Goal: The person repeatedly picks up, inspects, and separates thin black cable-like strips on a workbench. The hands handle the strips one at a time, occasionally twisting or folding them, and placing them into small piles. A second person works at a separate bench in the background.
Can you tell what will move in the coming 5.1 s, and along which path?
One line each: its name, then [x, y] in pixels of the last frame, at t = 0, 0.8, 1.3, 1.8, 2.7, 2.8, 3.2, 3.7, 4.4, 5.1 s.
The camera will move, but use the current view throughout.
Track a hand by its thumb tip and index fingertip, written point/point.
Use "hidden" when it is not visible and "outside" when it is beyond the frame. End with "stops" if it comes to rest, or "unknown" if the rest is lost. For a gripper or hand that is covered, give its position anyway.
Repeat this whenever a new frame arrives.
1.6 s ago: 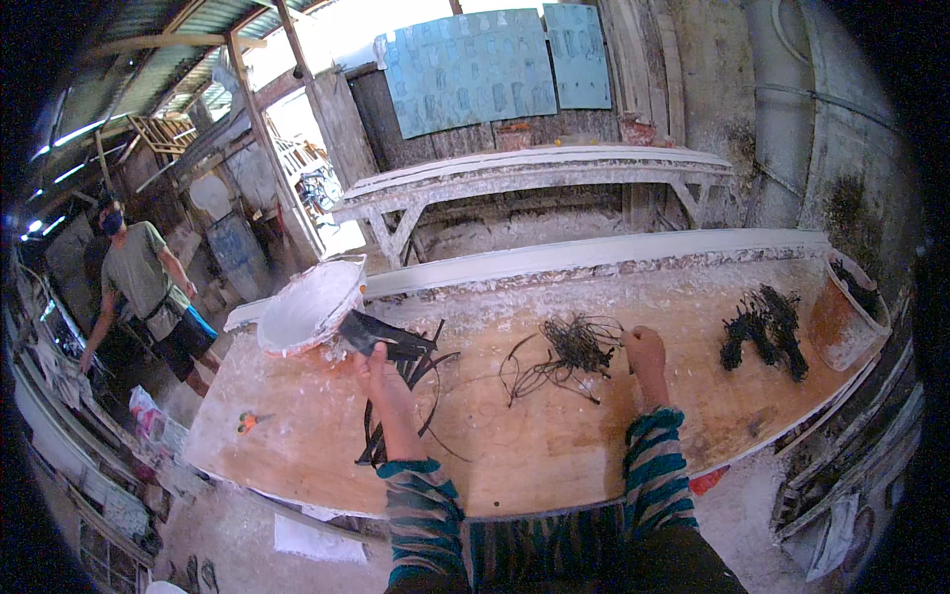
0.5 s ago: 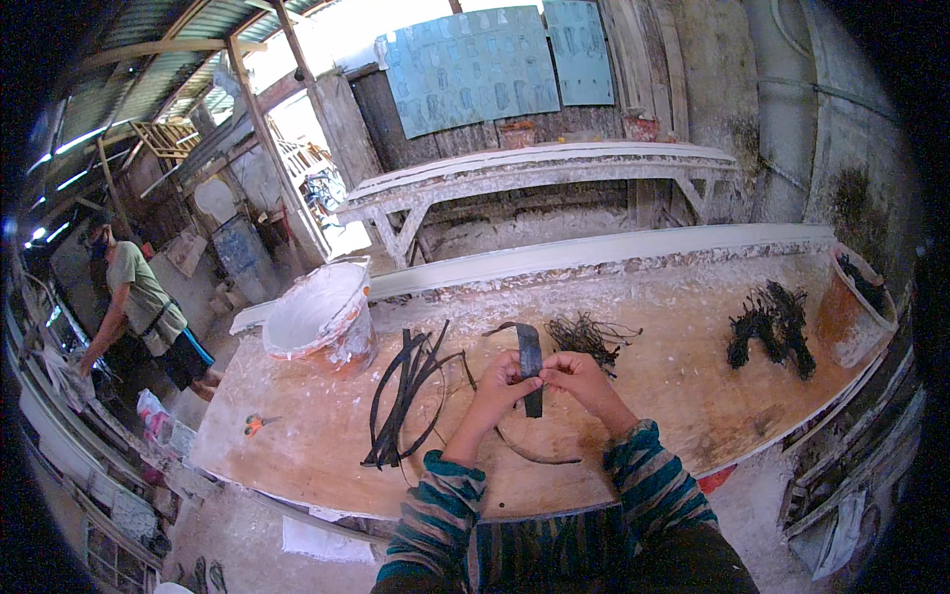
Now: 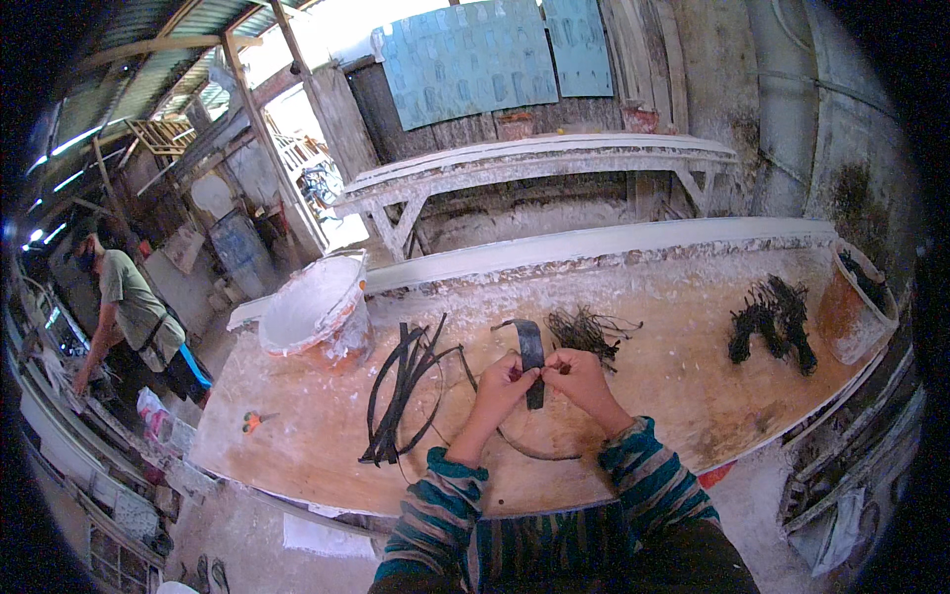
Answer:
wide black rubber strip: [530, 349] [526, 349] [381, 325] [360, 326] [491, 327] [514, 338] [535, 343] [537, 344] [543, 350] [369, 336]
thin black strip: hidden hidden [520, 343] [521, 357] [523, 396] [536, 413] stops
left hand: [534, 372]/[530, 372] [525, 373]/[531, 360] [354, 353]/[350, 325] [331, 364]/[329, 337] [502, 351]/[507, 342] [521, 361]/[526, 351] [534, 371]/[532, 365] [540, 372]/[535, 370] [536, 373]/[540, 366] [333, 362]/[329, 336]
right hand: [546, 370]/[547, 371] [554, 367]/[560, 364] [592, 349]/[600, 349] [615, 341]/[623, 344] [541, 372]/[541, 370] [540, 370]/[537, 366] [544, 370]/[547, 372] [547, 369]/[551, 370] [552, 367]/[559, 365] [602, 351]/[610, 354]

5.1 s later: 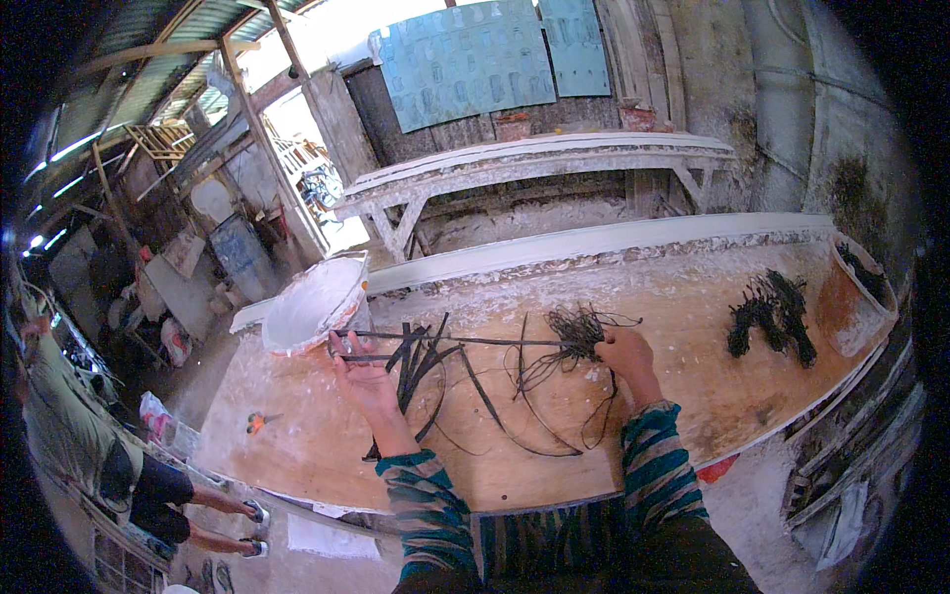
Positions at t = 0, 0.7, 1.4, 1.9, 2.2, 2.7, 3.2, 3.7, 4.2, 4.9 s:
wide black rubber strip: [371, 336] [469, 321] [540, 351] [544, 347] [530, 343] [433, 324] [500, 320] [456, 323] [532, 362] [510, 335]
thin black strip: [512, 342] [534, 387] stops
left hand: [336, 362]/[331, 337] [478, 343]/[479, 341] [535, 371]/[534, 364] [540, 372]/[540, 369] [504, 354]/[511, 350] [381, 340]/[381, 339] [398, 339]/[394, 343] [462, 343]/[457, 353] [554, 370]/[544, 337] [488, 340]/[488, 335]
right hand: [601, 348]/[609, 350] [556, 393]/[575, 389] [548, 366]/[550, 369] [544, 371]/[554, 368] [561, 356]/[570, 353] [632, 314]/[631, 325] [672, 310]/[670, 319] [656, 305]/[655, 316] [554, 348]/[550, 339] [596, 321]/[588, 313]

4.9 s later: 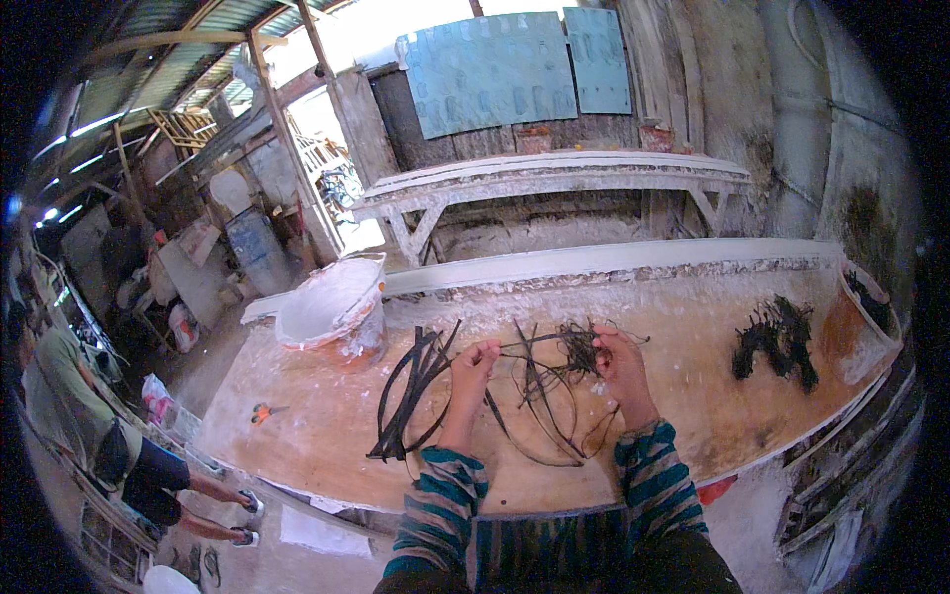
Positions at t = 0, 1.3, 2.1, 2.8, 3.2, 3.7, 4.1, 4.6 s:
wide black rubber strip: [520, 345] [507, 356] [539, 364] stops
left hand: [498, 348]/[499, 343] [493, 362]/[491, 359] [538, 371]/[540, 370] [537, 372]/[542, 371] [538, 373]/[542, 368] [540, 374]/[541, 371] [537, 372]/[540, 361] [537, 371]/[538, 359]
right hand: [605, 336]/[597, 328] [642, 317]/[638, 304] [551, 377]/[550, 375] [551, 380]/[549, 366] stops

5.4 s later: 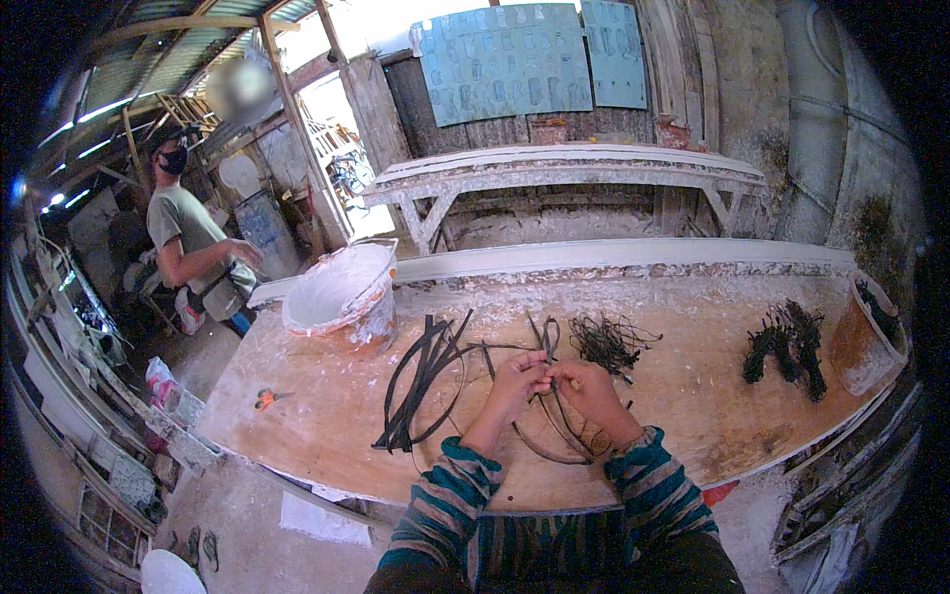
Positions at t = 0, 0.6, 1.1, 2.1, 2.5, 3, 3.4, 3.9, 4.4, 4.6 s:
left hand: [545, 367]/[546, 355] [545, 363]/[547, 361] [542, 361]/[536, 365] [549, 369]/[547, 369] [550, 366]/[547, 359] [557, 370]/[555, 364] [563, 379]/[563, 374] [561, 374]/[557, 366] stops
right hand: [560, 380]/[554, 373] [561, 379]/[557, 373] [554, 373]/[557, 371] [566, 377]/[562, 370] [566, 370]/[564, 365] [567, 367]/[568, 366] [571, 363]/[570, 367] [567, 363]/[565, 365] [564, 370]/[563, 367] [563, 372]/[563, 368]

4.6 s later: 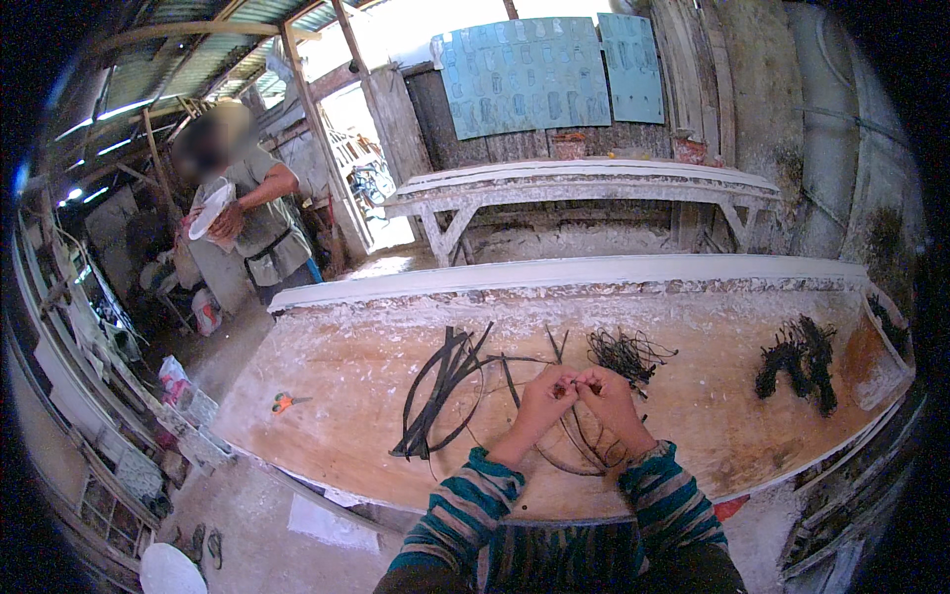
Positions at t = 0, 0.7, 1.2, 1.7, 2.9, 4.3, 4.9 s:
wide black rubber strip: [574, 382] [568, 388] [571, 374] [570, 375] [570, 376] [567, 370] [558, 367]
left hand: [572, 388]/[574, 374] [564, 375]/[564, 368] [566, 376]/[568, 370] [569, 379]/[569, 374] [566, 386]/[568, 382] [559, 376]/[558, 353] [547, 370]/[548, 359]
right hand: [579, 385]/[579, 381] [580, 380]/[576, 379] [582, 377]/[575, 375] [579, 379]/[578, 378] [578, 387]/[580, 381] [586, 374]/[584, 355] [598, 368]/[591, 356]

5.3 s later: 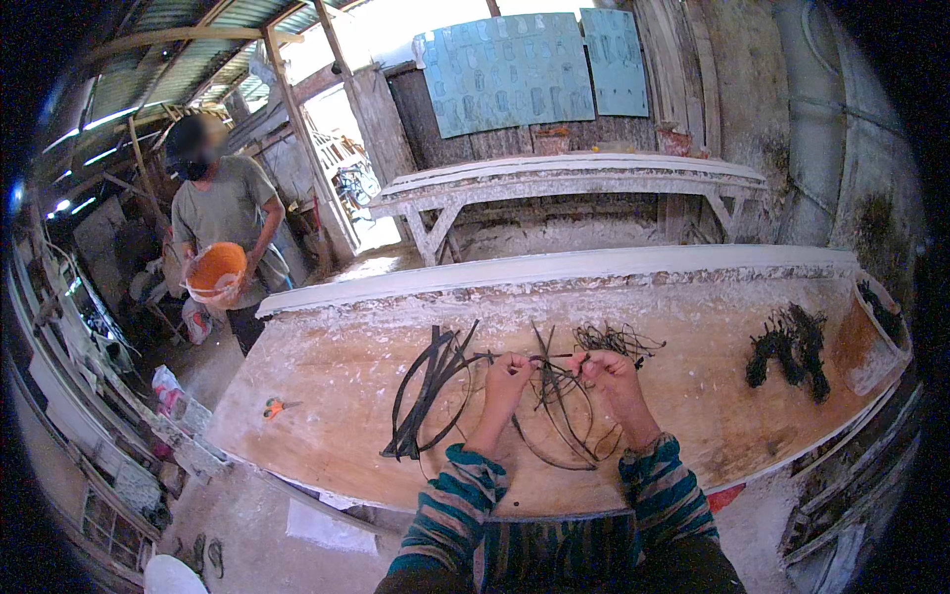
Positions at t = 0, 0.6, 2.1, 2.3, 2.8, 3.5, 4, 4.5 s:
wide black rubber strip: [546, 358] [570, 375] [565, 371] [571, 374] [520, 359] [552, 374] [566, 373] [520, 363]
left hand: [533, 363]/[528, 365] [577, 406]/[566, 408] [563, 398]/[564, 392] [567, 398]/[562, 395] [511, 353]/[508, 353] [549, 379]/[550, 377] [572, 398]/[570, 398] [525, 357]/[516, 360]
right hand: [584, 366]/[575, 359] [606, 352]/[610, 339] [600, 360]/[602, 357] [608, 349]/[609, 345] [558, 396]/[554, 393] [568, 382]/[570, 379] [606, 351]/[608, 341] [546, 419]/[541, 413]

